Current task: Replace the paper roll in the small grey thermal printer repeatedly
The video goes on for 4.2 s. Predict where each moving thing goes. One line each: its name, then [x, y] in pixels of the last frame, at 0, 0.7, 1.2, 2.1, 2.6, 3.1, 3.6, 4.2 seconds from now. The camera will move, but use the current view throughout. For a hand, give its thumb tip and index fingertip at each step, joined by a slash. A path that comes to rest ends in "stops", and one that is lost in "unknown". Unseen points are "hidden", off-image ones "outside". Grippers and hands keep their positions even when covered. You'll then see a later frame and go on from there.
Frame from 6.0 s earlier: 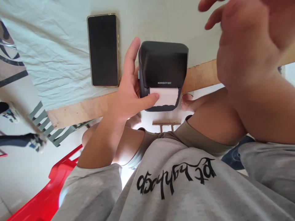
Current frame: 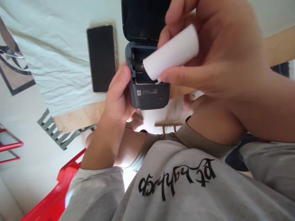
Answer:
small grey thermal printer: [148, 74] [149, 73] [148, 76] [147, 76] [151, 77] [152, 77] [150, 80] [147, 78]
white paper roll with wide black core: [171, 52] [190, 30] [157, 60] [146, 79] [153, 83] [157, 96] [154, 103] [150, 99]
left hand: [122, 61]/[141, 63] [120, 61]/[138, 67] [125, 63]/[140, 63] [149, 86]/[129, 49] [152, 92]/[132, 49] [154, 94]/[133, 48] [146, 83]/[140, 69] [137, 80]/[139, 67]

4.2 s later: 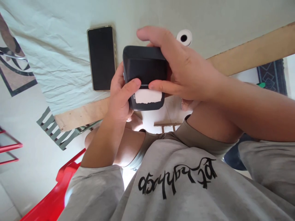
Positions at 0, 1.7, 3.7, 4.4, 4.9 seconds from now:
small grey thermal printer: [145, 76] [145, 69] stops
white paper roll with narrow core: [183, 39] [183, 39] [183, 39] [183, 39] [194, 18]
white paper roll with wide black core: [148, 96] [151, 94] outside [217, 25] [217, 25]
left hand: [135, 78]/[138, 66] [128, 66]/[132, 70] [130, 59]/[136, 52] [132, 61]/[138, 53] [132, 64]/[136, 52]
right hand: [152, 88]/[129, 41] [161, 73]/[147, 65] outside [196, 48]/[206, 3] [194, 33]/outside

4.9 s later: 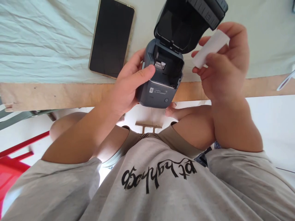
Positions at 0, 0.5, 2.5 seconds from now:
white paper roll with narrow core: [211, 49] hidden [165, 97]
left hand: [156, 62]/[160, 52] [160, 61]/[160, 53] [171, 80]/[161, 51]

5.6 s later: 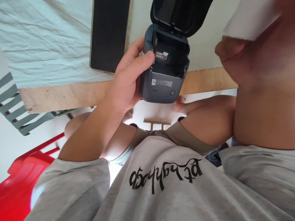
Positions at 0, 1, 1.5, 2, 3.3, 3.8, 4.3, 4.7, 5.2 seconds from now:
white paper roll with narrow core: [251, 18] [207, 38] stops
white paper roll with wide black core: hidden [258, 25] [282, 6] [197, 41] [169, 72] [168, 73] [165, 92] [165, 91] [164, 81]
left hand: [147, 28]/[161, 35] [160, 49]/[162, 40] [160, 48]/[163, 40] [159, 48]/[160, 40] [164, 78]/[161, 37] [161, 81]/[158, 37] [168, 72]/[160, 42] [165, 73]/[159, 40] [162, 67]/[156, 43]
right hand: [265, 6]/[222, 21] [244, 39]/[257, 9] [285, 10]/outside [200, 57]/outside unknown

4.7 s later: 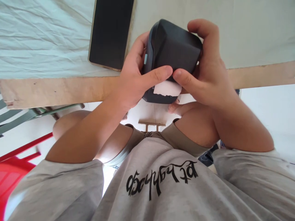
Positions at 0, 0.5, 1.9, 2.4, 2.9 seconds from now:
small grey thermal printer: [171, 60] [167, 57] [165, 65] [163, 63] [170, 64]
white paper roll with wide black core: [167, 89] [165, 79] [160, 74] [156, 78] [165, 90]
left hand: [170, 70]/[164, 39] [165, 65]/[160, 42] [161, 52]/[174, 41] [151, 50]/[175, 38] [144, 49]/[160, 60]
right hand: [172, 76]/[182, 31] [169, 68]/[177, 32] [172, 63]/[178, 37] [177, 71]/[176, 27] [184, 72]/[182, 26]

